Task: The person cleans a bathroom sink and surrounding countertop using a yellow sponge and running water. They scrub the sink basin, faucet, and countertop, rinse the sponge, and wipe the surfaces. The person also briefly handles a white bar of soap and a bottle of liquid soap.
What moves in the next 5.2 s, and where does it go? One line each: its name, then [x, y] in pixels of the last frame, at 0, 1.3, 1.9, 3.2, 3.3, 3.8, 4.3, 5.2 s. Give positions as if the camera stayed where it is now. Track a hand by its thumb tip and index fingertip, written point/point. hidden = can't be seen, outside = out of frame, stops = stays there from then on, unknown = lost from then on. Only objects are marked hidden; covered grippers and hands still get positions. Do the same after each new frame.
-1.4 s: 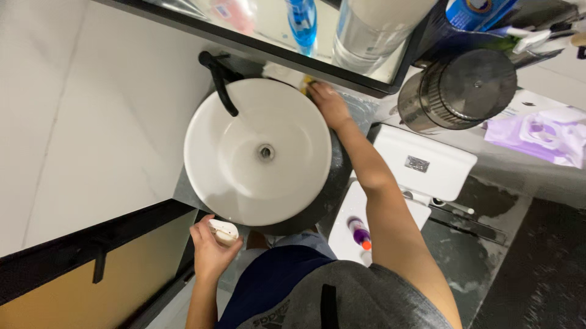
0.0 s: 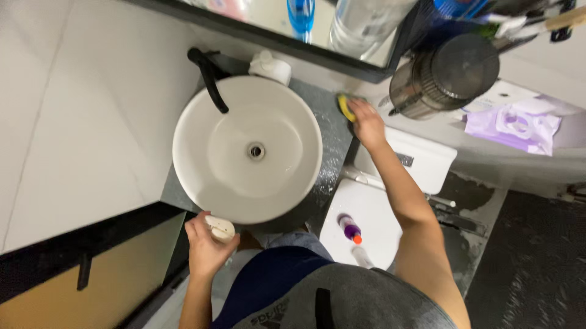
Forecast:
yellow and green sponge: [346, 108] [338, 127] [230, 122] hidden hidden hidden hidden [292, 93]
white oval soap dish: [220, 228] [214, 237] [200, 252] [186, 270] [187, 269] [189, 262] [196, 248] [209, 236]
left hand: [238, 237]/[206, 211] [232, 244]/[200, 221] [220, 255]/[184, 238] [204, 271]/[168, 258] [204, 270]/[169, 258] [207, 264]/[173, 250] [216, 251]/[182, 233] [227, 243]/[195, 218]
right hand: [359, 119]/[350, 104] [350, 135]/[343, 126] [240, 107]/[232, 111] [235, 108]/[231, 115] [232, 110]/[227, 116] [236, 112]/[231, 115] [226, 113]/[224, 120] [295, 104]/[291, 95]

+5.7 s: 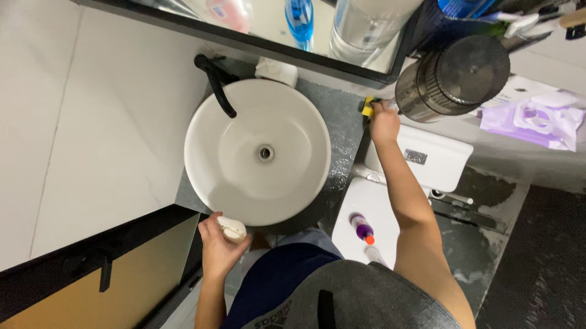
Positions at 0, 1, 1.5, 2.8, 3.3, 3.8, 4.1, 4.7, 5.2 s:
yellow and green sponge: [369, 109] [336, 175] [359, 111] [333, 176] stops
white oval soap dish: [232, 228] [269, 214] [283, 188] [237, 153] [238, 147] [242, 124] [242, 119] [244, 122] [250, 113]
left hand: [249, 236]/[219, 211] [284, 225]/[260, 194] [295, 200]/[277, 166] [231, 147]/[238, 140] [235, 140]/[242, 135] [237, 121]/[242, 118] [239, 114]/[240, 121] [235, 118]/[240, 122] [241, 121]/[242, 118]
right hand: [375, 114]/[373, 103] [344, 170]/[335, 163] [370, 122]/[362, 107] [233, 166]/[235, 152] [239, 164]/[232, 149] [240, 146]/[235, 124] [239, 138]/[241, 125] [265, 121]/[266, 122] [253, 132]/[247, 141]

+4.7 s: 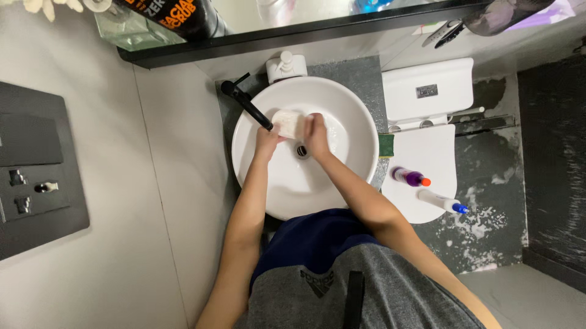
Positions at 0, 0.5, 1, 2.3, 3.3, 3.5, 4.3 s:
white oval soap dish: [289, 124] [289, 114] [291, 123] [292, 131] [291, 134] [289, 137] [290, 139]
left hand: [279, 124]/[282, 126] [284, 124]/[282, 121] [282, 137]/[284, 132] [288, 129]/[288, 123] [292, 135]/[289, 120] [288, 128]/[282, 125] [291, 126]/[285, 122]
right hand: [310, 116]/[311, 117] [302, 130]/[299, 140] [296, 134]/[298, 144] [295, 146]/[301, 155] [297, 146]/[299, 155] [292, 148]/[297, 157] [300, 145]/[303, 152]

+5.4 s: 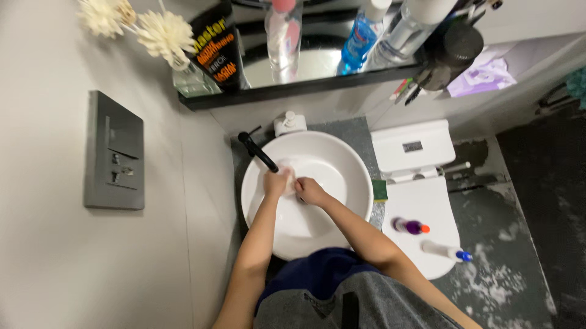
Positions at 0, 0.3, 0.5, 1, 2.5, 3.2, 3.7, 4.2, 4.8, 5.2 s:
white oval soap dish: [287, 181] [289, 183] [289, 186] [288, 188] [288, 187] [289, 171] [289, 171] [291, 173] stops
left hand: [289, 169]/[279, 170] [298, 182]/[283, 165] [297, 179]/[283, 166] [294, 187]/[285, 176] [292, 179]/[285, 175] [299, 181]/[281, 165] [299, 179]/[293, 176] [295, 176]/[288, 182] [298, 182]/[293, 173] [297, 180]/[290, 173]
right hand: [297, 186]/[298, 191] [301, 187]/[301, 189] [299, 189]/[300, 192] [300, 189]/[300, 195] [299, 183]/[302, 185] [303, 174]/[305, 175] [303, 178]/[306, 178] [303, 184]/[304, 183] [309, 178]/[312, 181] [307, 184]/[309, 185]

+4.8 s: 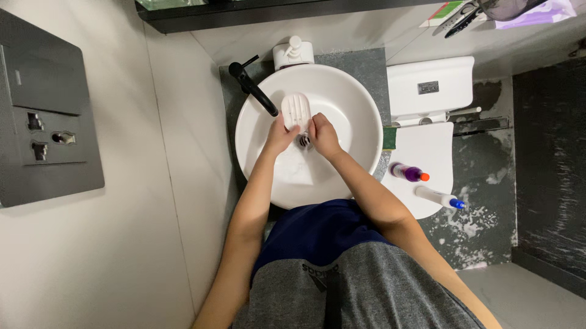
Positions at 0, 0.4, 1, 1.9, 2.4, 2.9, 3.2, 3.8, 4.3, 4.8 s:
white oval soap dish: [296, 111] [293, 113] [297, 118] [294, 126] [290, 122] [293, 119] [293, 118] [293, 119] [294, 114] [292, 112]
left hand: [297, 125]/[292, 113] [296, 122]/[289, 113] [290, 115]/[288, 107] [294, 120]/[287, 112] [281, 113]/[279, 111] [290, 116]/[288, 109] [290, 119]/[288, 111] [290, 120]/[290, 112] [293, 127]/[294, 117] [291, 124]/[291, 118]
right hand: [311, 121]/[313, 125] [307, 128]/[310, 129] [312, 131]/[314, 132] [308, 140]/[309, 139] [304, 129]/[307, 130] [304, 120]/[310, 128] [299, 117]/[307, 125] [301, 118]/[308, 124] [305, 111]/[311, 117] [298, 125]/[307, 125]

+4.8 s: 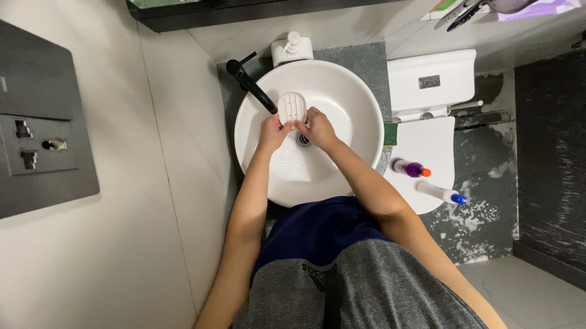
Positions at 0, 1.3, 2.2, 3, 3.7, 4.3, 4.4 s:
white oval soap dish: [292, 110] [276, 105] [305, 133] [322, 140] [394, 63] [402, 61] [402, 61]
small white bar of soap: hidden hidden hidden hidden [378, 107] [392, 83] [393, 71]
left hand: [291, 122]/[291, 115] [275, 113]/[276, 116] [301, 133]/[297, 118] [301, 130]/[316, 124] [363, 108]/[365, 104] [394, 83]/[387, 79] [399, 72]/[392, 66]
right hand: [297, 123]/[306, 123] [286, 115]/[294, 122] [324, 131]/[319, 125] [335, 134]/[336, 137] [403, 64]/[402, 68] [419, 82]/[414, 83] [419, 91]/[417, 91]

